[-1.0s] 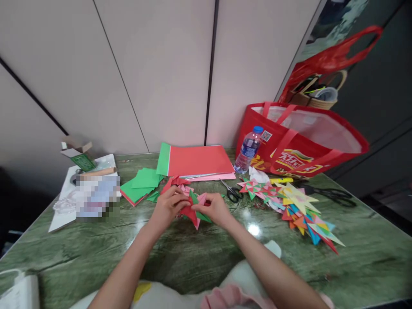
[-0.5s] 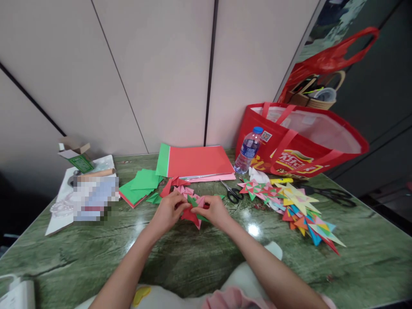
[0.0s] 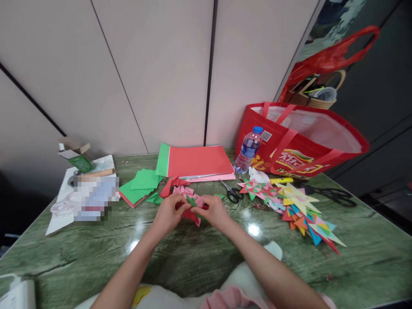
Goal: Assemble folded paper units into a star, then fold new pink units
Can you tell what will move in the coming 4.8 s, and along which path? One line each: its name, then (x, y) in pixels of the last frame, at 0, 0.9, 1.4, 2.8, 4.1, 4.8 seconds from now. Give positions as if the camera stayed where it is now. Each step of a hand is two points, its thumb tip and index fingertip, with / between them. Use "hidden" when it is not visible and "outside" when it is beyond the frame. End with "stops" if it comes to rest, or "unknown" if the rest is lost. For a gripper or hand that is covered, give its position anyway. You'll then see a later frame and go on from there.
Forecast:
red and green paper star assembly: (192, 210) (197, 203) (193, 207) (203, 198) (211, 189) (203, 200)
pink folded paper unit: hidden hidden (194, 207) (203, 232) (189, 197) (204, 231)
left hand: (189, 205)/(188, 210) (191, 197)/(190, 195) (194, 200)/(187, 207) (176, 192)/(176, 194) (196, 204)/(198, 205) (193, 203)/(189, 198)
right hand: (191, 210)/(196, 213) (196, 199)/(200, 201) (194, 202)/(198, 204) (203, 195)/(207, 194) (210, 185)/(213, 185) (204, 195)/(205, 197)

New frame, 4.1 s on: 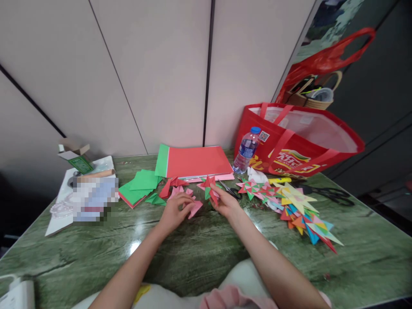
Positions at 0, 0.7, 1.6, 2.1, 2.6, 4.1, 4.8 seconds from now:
red and green paper star assembly: (210, 189) (201, 200) (209, 193) (204, 198) (198, 200) (195, 204) (195, 204)
pink folded paper unit: (187, 197) (202, 231) (187, 197) (186, 196) (174, 193) (184, 203) (186, 204)
left hand: (195, 204)/(197, 205) (191, 203)/(187, 198) (186, 205)/(192, 195) (184, 197)/(188, 190) (177, 192)/(175, 189) (187, 196)/(182, 202) (188, 199)/(182, 206)
right hand: (209, 185)/(212, 185) (202, 195)/(203, 197) (208, 187)/(208, 188) (202, 192)/(204, 194) (197, 196)/(205, 200) (193, 199)/(195, 203) (194, 196)/(202, 207)

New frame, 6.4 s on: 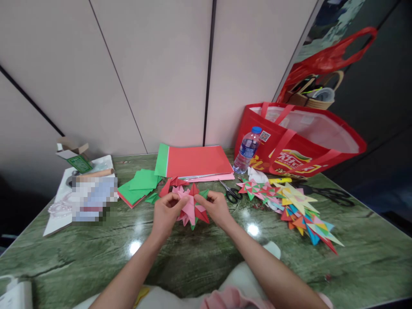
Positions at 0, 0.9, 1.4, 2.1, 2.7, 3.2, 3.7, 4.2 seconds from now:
left hand: (189, 198)/(183, 205) (189, 199)/(180, 207) (190, 200)/(182, 194) (186, 204)/(188, 197) (186, 205)/(188, 200) (186, 204)/(188, 203) (186, 202)/(187, 205) (184, 205)/(185, 201)
right hand: (196, 197)/(205, 207) (195, 197)/(205, 208) (190, 205)/(195, 206) stops

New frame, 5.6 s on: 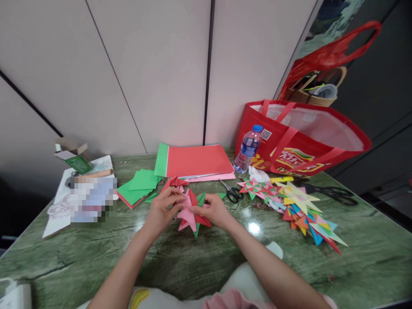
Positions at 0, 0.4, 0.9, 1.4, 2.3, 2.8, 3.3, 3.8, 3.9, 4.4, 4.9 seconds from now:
pink folded paper unit: (189, 214) (189, 215) (188, 215) (188, 213) (188, 211) (187, 212) (188, 212) (188, 204) (188, 204) (186, 207) (186, 207)
left hand: (183, 203)/(188, 201) (187, 205)/(188, 207) (189, 206)/(187, 208) (186, 201)/(180, 199) (186, 204)/(182, 200) (186, 201)/(182, 199) (188, 202)/(184, 201) (194, 203)/(192, 205) (194, 203)/(191, 206) (191, 206)/(189, 207) (192, 207)/(187, 210)
right hand: (189, 209)/(195, 210) (188, 211)/(192, 211) (188, 211)/(191, 210) (189, 207)/(193, 207) (191, 203)/(198, 210) (190, 205)/(198, 209) (189, 204)/(200, 210) (194, 199)/(201, 206) (193, 199)/(201, 207) (193, 205)/(192, 203) (193, 204)/(191, 206)

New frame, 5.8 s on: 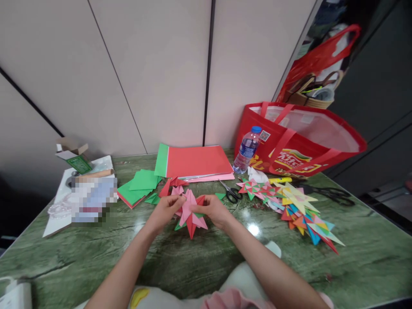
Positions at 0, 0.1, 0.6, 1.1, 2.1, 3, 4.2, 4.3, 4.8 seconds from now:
red and green paper star assembly: (191, 214) (193, 213) (217, 187) (212, 191) (209, 193) (205, 198) stops
pink folded paper unit: (189, 207) (189, 206) (216, 181) (209, 184) (206, 186) (203, 192) stops
pink folded paper unit: hidden hidden (189, 214) (195, 212) hidden (192, 223) (185, 221) stops
green folded paper unit: (220, 197) (220, 197) (220, 197) (220, 197) (198, 216) (192, 204) (198, 237) (197, 222) (177, 197)
right hand: (190, 209)/(194, 207) (191, 207)/(193, 205) (217, 183)/(220, 184) (210, 187)/(211, 188) (207, 189)/(209, 189) (203, 193)/(202, 194) stops

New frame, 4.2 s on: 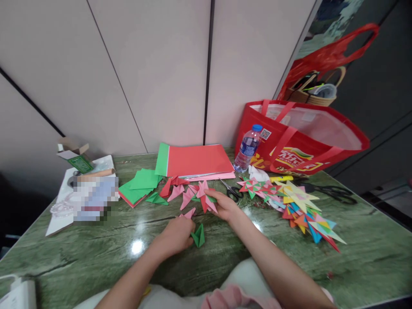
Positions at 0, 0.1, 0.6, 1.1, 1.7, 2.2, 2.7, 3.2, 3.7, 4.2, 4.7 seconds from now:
red and green paper star assembly: (205, 197) (205, 196) (203, 196) (201, 197) (198, 201) stops
pink folded paper unit: (203, 191) (203, 190) (202, 191) (200, 192) (197, 195) stops
green folded paper unit: (198, 235) (197, 221) (177, 196) (178, 198) (184, 201) (184, 202) (186, 203) (187, 205) (187, 205) (188, 206) (190, 204)
left hand: (188, 239)/(191, 242) (189, 229)/(190, 231) (183, 197)/(183, 187) (186, 197)/(182, 191) (189, 200)/(182, 208) (187, 198)/(182, 203) (188, 197)/(182, 202) (188, 198)/(183, 189) stops
right hand: (203, 192)/(203, 191) (204, 191)/(204, 191) (203, 191)/(205, 192) (201, 192)/(205, 194) (198, 197)/(202, 198) (195, 199)/(199, 201) (194, 201)/(199, 202) (193, 202)/(198, 202) (195, 197)/(197, 203) stops

